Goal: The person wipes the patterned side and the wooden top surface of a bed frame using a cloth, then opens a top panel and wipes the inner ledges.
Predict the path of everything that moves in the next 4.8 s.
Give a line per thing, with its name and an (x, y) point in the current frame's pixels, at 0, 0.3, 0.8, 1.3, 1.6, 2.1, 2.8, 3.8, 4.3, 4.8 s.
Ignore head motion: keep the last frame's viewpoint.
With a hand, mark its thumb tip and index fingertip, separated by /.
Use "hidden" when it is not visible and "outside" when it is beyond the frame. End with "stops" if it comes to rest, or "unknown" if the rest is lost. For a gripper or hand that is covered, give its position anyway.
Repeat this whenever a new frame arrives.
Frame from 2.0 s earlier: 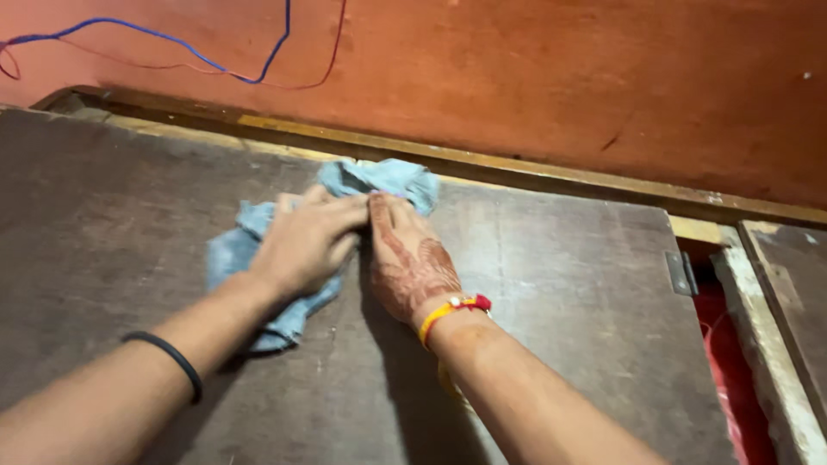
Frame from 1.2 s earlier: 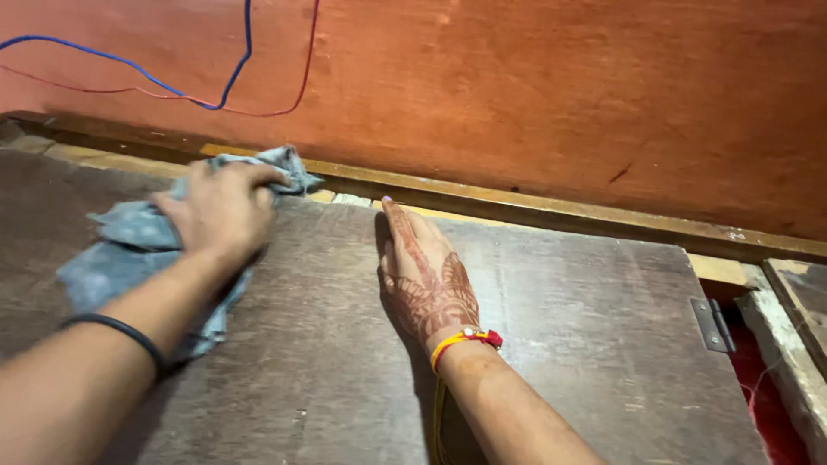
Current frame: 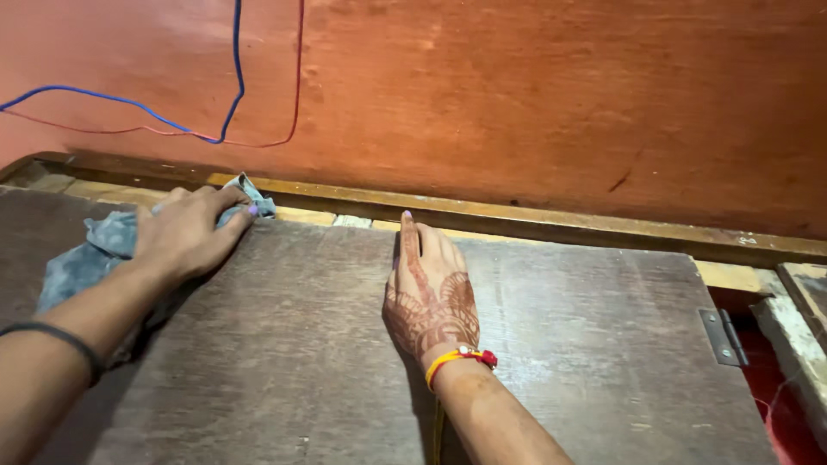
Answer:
blue patterned cloth: (129, 243) (272, 259) (84, 237) (39, 187) (42, 186) (2, 140) (441, 356) outside outside outside
left hand: (252, 216)/(248, 201) (389, 230)/(385, 210) (222, 203)/(223, 184) (186, 163)/(183, 146) (180, 144)/(172, 140) (132, 124)/(124, 120) (564, 350)/(570, 294) outside outside outside
right hand: (399, 268)/(407, 214) (399, 268)/(401, 215) (317, 192)/(320, 172) (241, 179)/(237, 158) (237, 175)/(231, 143) (259, 168)/(251, 143) (572, 374)/(590, 285) outside outside outside

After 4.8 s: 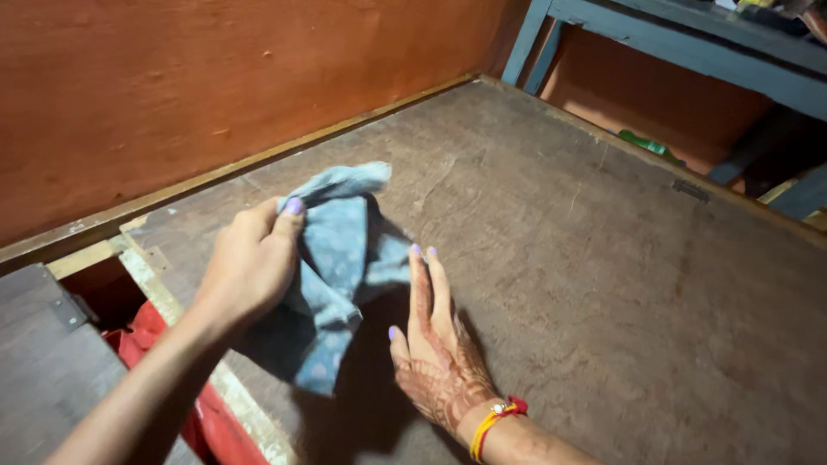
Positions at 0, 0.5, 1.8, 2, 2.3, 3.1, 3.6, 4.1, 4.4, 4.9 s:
blue patterned cloth: (329, 265) (322, 247) (303, 257) (270, 217) (291, 281) (399, 298) outside outside outside outside
left hand: (296, 208)/(292, 218) (364, 272)/(380, 239) (339, 292)/(356, 257) (326, 229)/(325, 201) (340, 332)/(351, 292) (448, 312)/(504, 268) outside outside outside outside
right hand: (393, 332)/(418, 241) (377, 290)/(391, 247) (370, 320)/(365, 260) (369, 327)/(359, 266) (368, 321)/(357, 264) (496, 397)/(529, 265) outside outside outside outside

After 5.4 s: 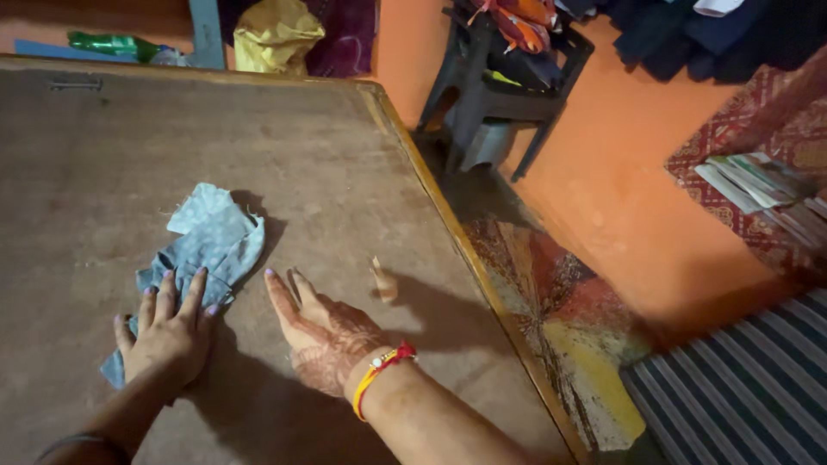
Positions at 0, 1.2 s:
blue patterned cloth: (196, 258) (288, 378)
left hand: (212, 310)/(197, 273) (270, 415)/(279, 343)
right hand: (310, 349)/(275, 273) (349, 370)/(280, 314)

